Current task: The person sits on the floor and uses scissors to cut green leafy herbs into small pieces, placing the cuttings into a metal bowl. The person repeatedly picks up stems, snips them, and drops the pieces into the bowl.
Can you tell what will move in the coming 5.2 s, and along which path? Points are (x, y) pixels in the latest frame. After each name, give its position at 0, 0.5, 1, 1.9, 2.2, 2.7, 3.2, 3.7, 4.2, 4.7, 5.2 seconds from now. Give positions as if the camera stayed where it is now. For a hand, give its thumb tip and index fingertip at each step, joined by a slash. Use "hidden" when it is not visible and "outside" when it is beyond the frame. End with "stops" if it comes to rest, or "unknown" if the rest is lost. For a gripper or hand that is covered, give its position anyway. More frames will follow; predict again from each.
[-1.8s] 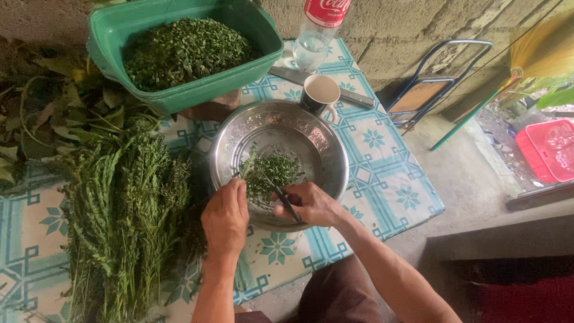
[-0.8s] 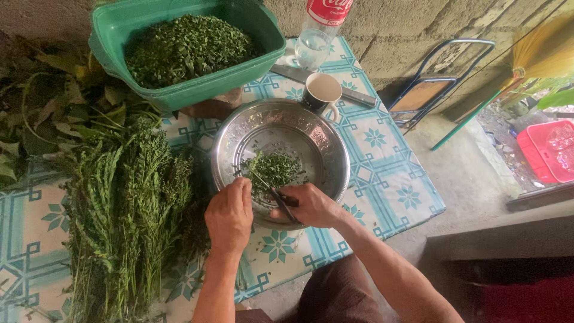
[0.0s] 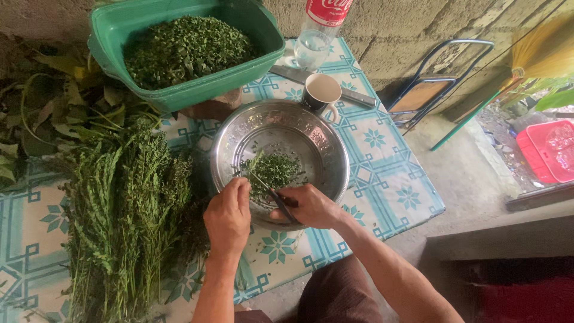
black-handled scissors: (274, 196) (275, 199) (273, 198) (286, 185) stops
left hand: (247, 185)/(243, 181) (246, 184)/(241, 179) (249, 186)/(241, 181) (233, 186)/(229, 180) (230, 187)/(226, 182) (228, 186)/(226, 181) (223, 186)/(221, 182) (229, 189)/(228, 185) stops
right hand: (272, 215)/(274, 201) (272, 220)/(270, 200) (272, 220)/(271, 203) (282, 195)/(277, 196) stops

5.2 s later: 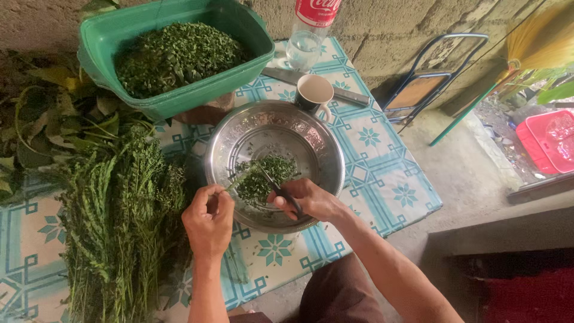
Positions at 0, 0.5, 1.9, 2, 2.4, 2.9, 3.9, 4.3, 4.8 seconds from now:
black-handled scissors: (278, 189) (277, 190) (276, 193) (277, 192) (274, 193) (274, 193) (273, 196) (273, 195) (274, 201)
thin green herb sprig: (239, 179) (241, 181) (241, 184) (241, 184) (240, 185) (241, 186) (242, 188) stops
left hand: (225, 193)/(224, 190) (229, 193)/(226, 188) (231, 194)/(228, 188) (231, 193)/(228, 188) (232, 194)/(230, 190) (231, 193)/(229, 189) (235, 195)/(232, 191) stops
right hand: (275, 199)/(272, 205) (271, 202)/(273, 204) (271, 207)/(272, 206) (273, 203)/(272, 206) (271, 208)/(269, 208) (272, 206)/(269, 208) (268, 209)/(267, 211) (270, 210)/(268, 209) (268, 214)/(267, 208)

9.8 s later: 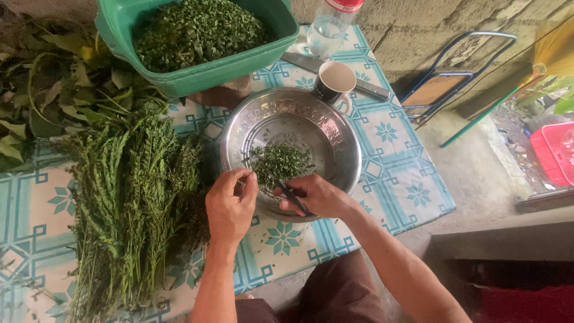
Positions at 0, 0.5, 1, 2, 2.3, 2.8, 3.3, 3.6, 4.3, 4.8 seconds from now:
black-handled scissors: (288, 193) (259, 189) (194, 225) (216, 219) (225, 212) (210, 218) (208, 217) (212, 216) (213, 215) (218, 214)
thin green herb sprig: (259, 178) (235, 181) (171, 212) hidden hidden hidden hidden hidden hidden hidden
left hand: (254, 175)/(249, 172) (235, 187)/(230, 181) (167, 214)/(172, 208) (115, 228)/(121, 221) (45, 216)/(20, 209) (177, 243)/(161, 240) (162, 252)/(157, 247) (150, 255)/(147, 252) (181, 248)/(162, 249) (167, 261)/(161, 263)
right hand: (279, 204)/(276, 196) (256, 209)/(254, 191) (198, 248)/(193, 226) (224, 231)/(204, 202) (234, 225)/(219, 203) (214, 235)/(208, 228) (218, 231)/(206, 218) (219, 229)/(208, 213) (222, 229)/(212, 210) (225, 228)/(214, 211)

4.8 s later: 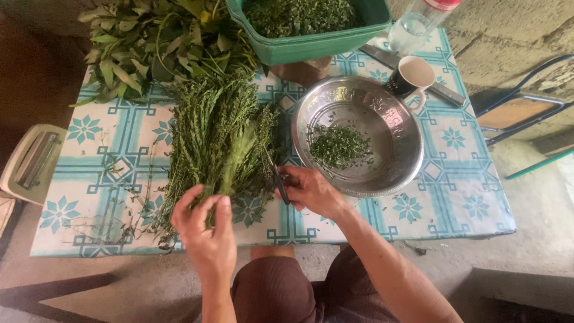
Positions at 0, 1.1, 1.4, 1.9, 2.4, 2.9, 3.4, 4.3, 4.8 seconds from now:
black-handled scissors: (276, 177) (341, 163) (325, 163) (312, 165) (308, 166) (303, 171) (301, 174) (336, 162) (370, 153)
branching green herb sprig: (235, 163) hidden hidden (257, 146) (228, 132) (228, 152) (224, 165) (295, 128) (337, 95)
left hand: (228, 202)/(223, 203) (156, 171)/(154, 171) (189, 162)/(181, 161) (250, 191)/(242, 182) (225, 189)/(219, 182) (237, 188)/(220, 186) (217, 202)/(207, 194) (282, 159)/(282, 158) (324, 123)/(325, 124)
right hand: (280, 190)/(272, 174) (340, 179)/(331, 158) (325, 181)/(316, 159) (313, 182)/(304, 161) (313, 187)/(302, 166) (304, 192)/(294, 173) (304, 195)/(294, 174) (339, 183)/(327, 160) (376, 171)/(361, 149)

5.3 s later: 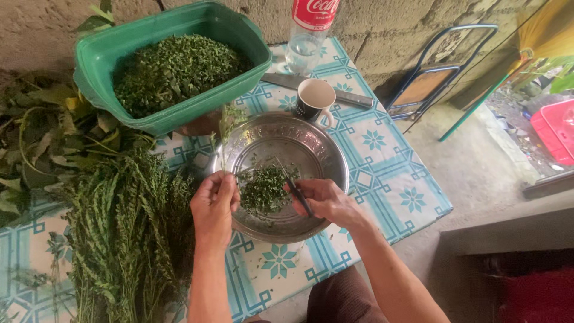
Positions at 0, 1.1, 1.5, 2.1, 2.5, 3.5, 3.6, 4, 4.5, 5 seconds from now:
black-handled scissors: (293, 188) (289, 181) (289, 186) (290, 187) (284, 192) (286, 193) (286, 191) (282, 193) (280, 194) (277, 195)
right hand: (302, 204)/(287, 188) (293, 196)/(281, 182) (291, 201)/(282, 187) (288, 201)/(283, 190) (280, 205)/(277, 192) (279, 205)/(277, 193) (279, 204)/(277, 193) (275, 207)/(275, 194) (272, 207)/(273, 194) (270, 210)/(271, 197)

